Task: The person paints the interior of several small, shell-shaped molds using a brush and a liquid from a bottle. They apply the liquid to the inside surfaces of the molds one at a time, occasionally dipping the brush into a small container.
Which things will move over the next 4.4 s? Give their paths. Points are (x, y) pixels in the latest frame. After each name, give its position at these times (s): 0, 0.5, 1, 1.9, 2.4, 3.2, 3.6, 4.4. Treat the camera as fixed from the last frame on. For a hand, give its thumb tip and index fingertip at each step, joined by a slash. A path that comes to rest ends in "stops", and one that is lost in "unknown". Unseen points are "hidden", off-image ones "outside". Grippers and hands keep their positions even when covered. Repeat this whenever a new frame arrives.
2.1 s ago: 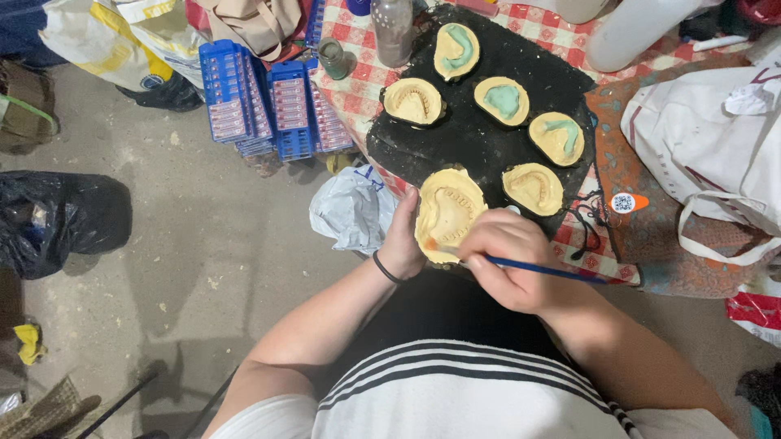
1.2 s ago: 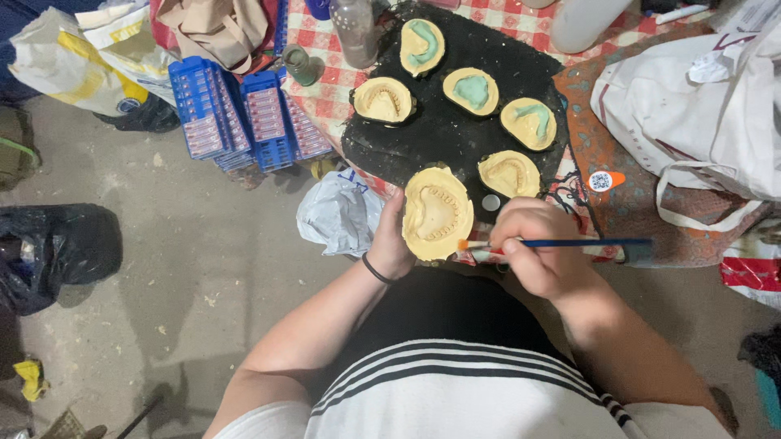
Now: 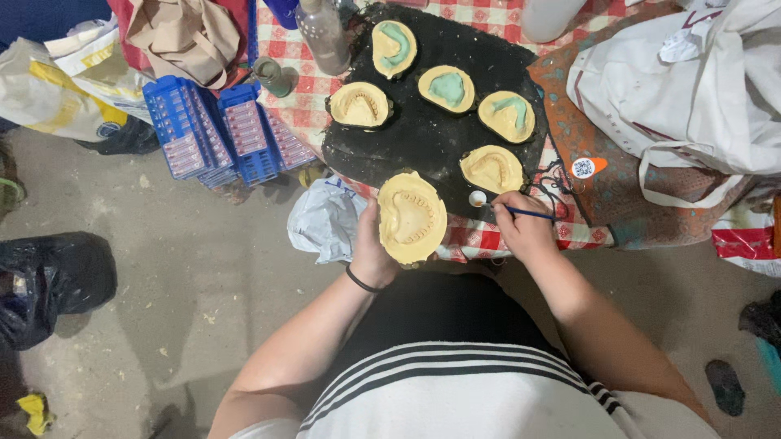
yellow dental mold in metal flask: (411, 218) (418, 218) (418, 223) (419, 227) (421, 228) (423, 232) stops
blue-handled paintbrush: (515, 211) (541, 228) (522, 206) (520, 256) (524, 237) (486, 230) (512, 226) (491, 251)
left hand: (369, 199)/(413, 191) (376, 202)/(414, 192) (376, 205)/(415, 197) (379, 205)/(419, 201) (381, 204)/(421, 203) (388, 203)/(426, 204) (385, 203)/(427, 208) (391, 210)/(430, 207)
right hand: (496, 204)/(494, 202) (491, 230)/(480, 231) (478, 212)/(469, 219) (474, 245)/(472, 249) (473, 220)/(460, 216) (452, 217)/(442, 212) (472, 212)/(465, 213) (446, 242)/(441, 246)

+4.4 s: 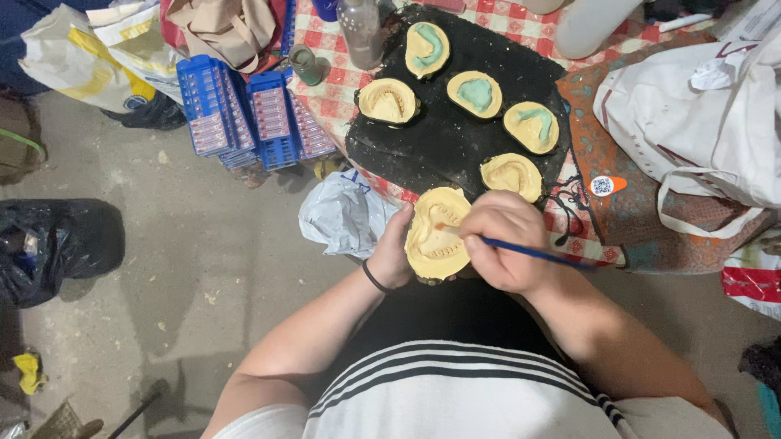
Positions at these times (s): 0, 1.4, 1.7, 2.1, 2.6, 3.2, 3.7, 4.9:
blue-handled paintbrush: (512, 248) (526, 222) (546, 205) (575, 205) (515, 227) (509, 233) (513, 232) (519, 226)
left hand: (411, 203)/(449, 206) (396, 193)/(444, 203) (397, 193)/(444, 201) (406, 196)/(441, 196) stops
right hand: (469, 234)/(462, 239) (505, 215)/(501, 214) (526, 199)/(516, 203) (521, 207)/(511, 211) (445, 215)/(458, 228) (445, 228)/(449, 235) (458, 226)/(463, 234) (499, 221)/(496, 215)

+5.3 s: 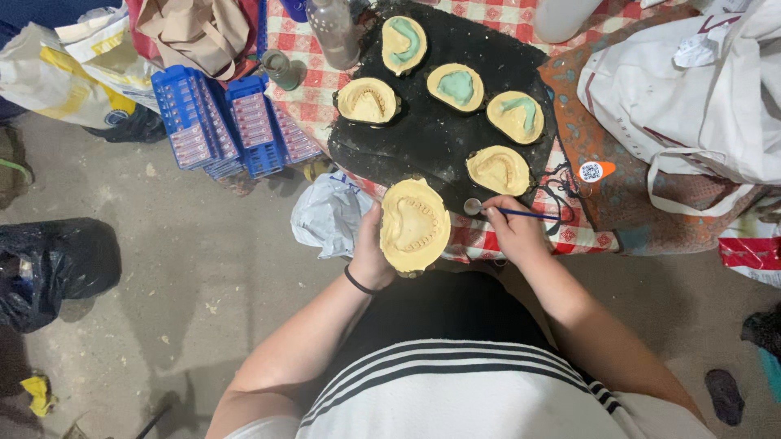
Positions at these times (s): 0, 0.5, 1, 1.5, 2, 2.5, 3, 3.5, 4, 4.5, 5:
blue-handled paintbrush: (516, 212) (530, 201) (529, 200) (538, 209) (545, 223) (501, 245) (490, 232) (481, 238) (497, 247) (488, 257) (477, 235)
right hand: (491, 212)/(485, 209) (508, 198)/(496, 201) (503, 195)/(495, 196) (527, 200)/(514, 199) (496, 217)/(499, 217) (451, 233)/(444, 228) (438, 222)/(431, 222) (432, 226)/(429, 225) (447, 234)/(444, 236) (440, 240)/(437, 241) (440, 227)/(431, 228)

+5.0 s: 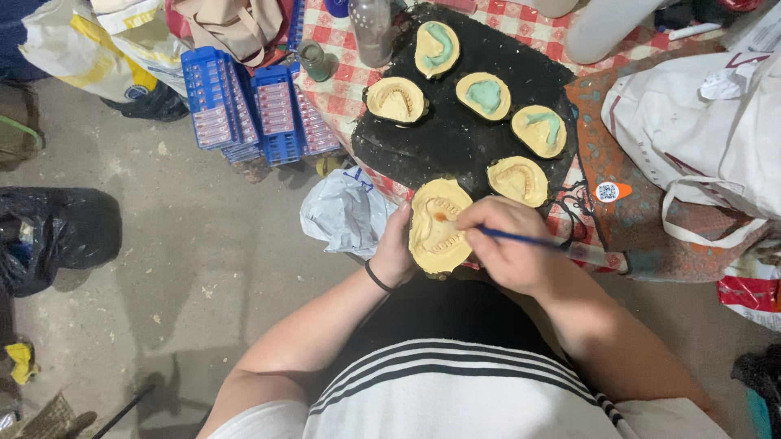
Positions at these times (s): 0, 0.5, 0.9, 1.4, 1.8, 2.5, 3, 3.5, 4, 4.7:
yellow dental mold in metal flask: (441, 227) (441, 223) (437, 219) (440, 221) (440, 222) (439, 221) (435, 219) (421, 221) (426, 224) (429, 220)
blue-handled paintbrush: (505, 235) (565, 207) (603, 191) (551, 227) (551, 231) (551, 232) (599, 186) (535, 226) (537, 218) (584, 214)
left hand: (408, 203)/(447, 196) (402, 198)/(441, 196) (401, 198)/(434, 188) (400, 195)/(439, 191) (404, 197)/(442, 194) (399, 192)/(437, 189) (397, 197)/(433, 189) (377, 197)/(422, 194) (384, 198)/(425, 193) (385, 195)/(425, 190)
right hand: (469, 225)/(459, 225) (540, 182)/(520, 181) (576, 190)/(598, 230) (517, 226)/(530, 252) (513, 227)/(525, 257) (515, 228)/(529, 258) (571, 188)/(622, 171) (513, 218)/(509, 213) (516, 212)/(508, 211) (554, 202)/(542, 200)

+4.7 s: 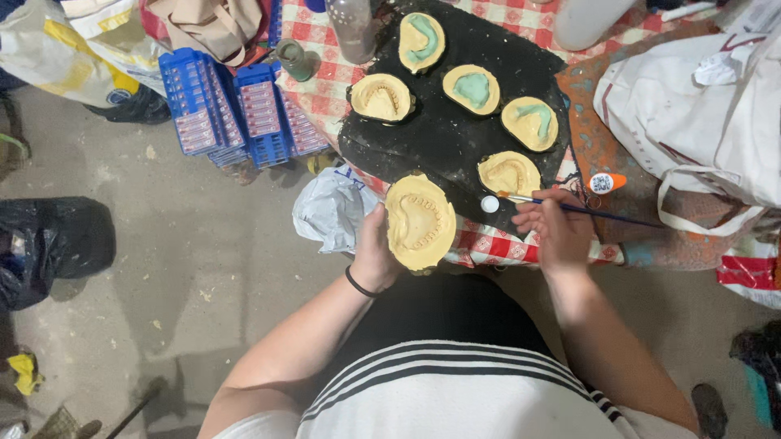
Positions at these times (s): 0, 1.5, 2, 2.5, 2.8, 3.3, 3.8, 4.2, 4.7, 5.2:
yellow dental mold in metal flask: (420, 222) (438, 222) (436, 222) (437, 225) (442, 230) (442, 230) (447, 231) (444, 233) (446, 232) (419, 210)
blue-handled paintbrush: (577, 210) (516, 215) (514, 208) (507, 216) (535, 218) (535, 230) (517, 228) (488, 221) (494, 193) (542, 209)
left hand: (373, 200)/(415, 191) (394, 194)/(439, 200) (397, 198)/(441, 204) (397, 201)/(442, 208) (399, 205)/(444, 214) (405, 202)/(445, 208) (413, 211)/(422, 188) (418, 215)/(420, 182) (420, 218)/(423, 185) (387, 201)/(397, 176)
right hand: (547, 199)/(534, 196) (453, 202)/(456, 193) (447, 196)/(450, 189) (439, 205)/(439, 197) (463, 206)/(464, 194) (475, 216)/(482, 218) (467, 226)/(474, 227) (455, 224)/(462, 238) (461, 208)/(465, 223) (511, 203)/(511, 201)

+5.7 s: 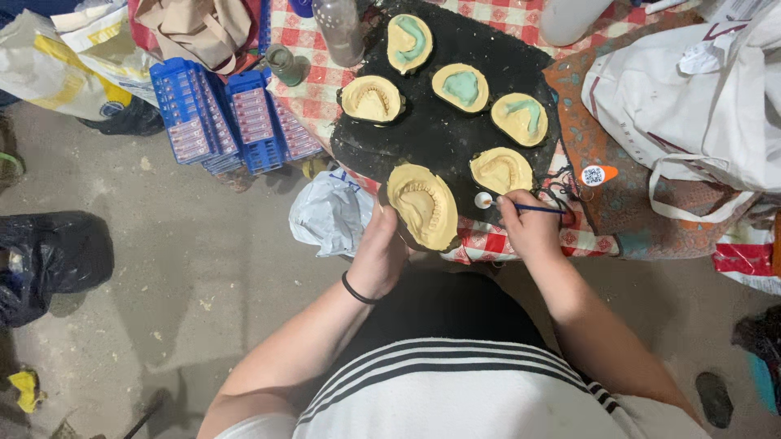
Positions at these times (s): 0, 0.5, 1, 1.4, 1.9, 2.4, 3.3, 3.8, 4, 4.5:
yellow dental mold in metal flask: (421, 207) (424, 211) (423, 212) (431, 216) (434, 216) (435, 216) (438, 220) (441, 219) (440, 219) (435, 216)
blue-handled paintbrush: (525, 207) (527, 201) (578, 199) (538, 212) (510, 213) (515, 227) (516, 199) (517, 215) (520, 234) (527, 221)
left hand: (390, 201)/(396, 172) (395, 207)/(398, 174) (395, 214)/(392, 171) (408, 226)/(398, 170) (413, 223)/(403, 171) (414, 222)/(404, 171) (417, 227)/(408, 175) (419, 223)/(410, 172) (417, 222)/(409, 174) (408, 219)/(406, 176)
right hand: (502, 199)/(500, 203) (500, 193)/(499, 198) (527, 188)/(524, 188) (475, 209)/(474, 207) (463, 206)/(469, 210) (467, 206)/(471, 211) (472, 209)/(475, 225) (474, 204)/(471, 214) (470, 214)/(476, 216) (471, 210)/(472, 222)

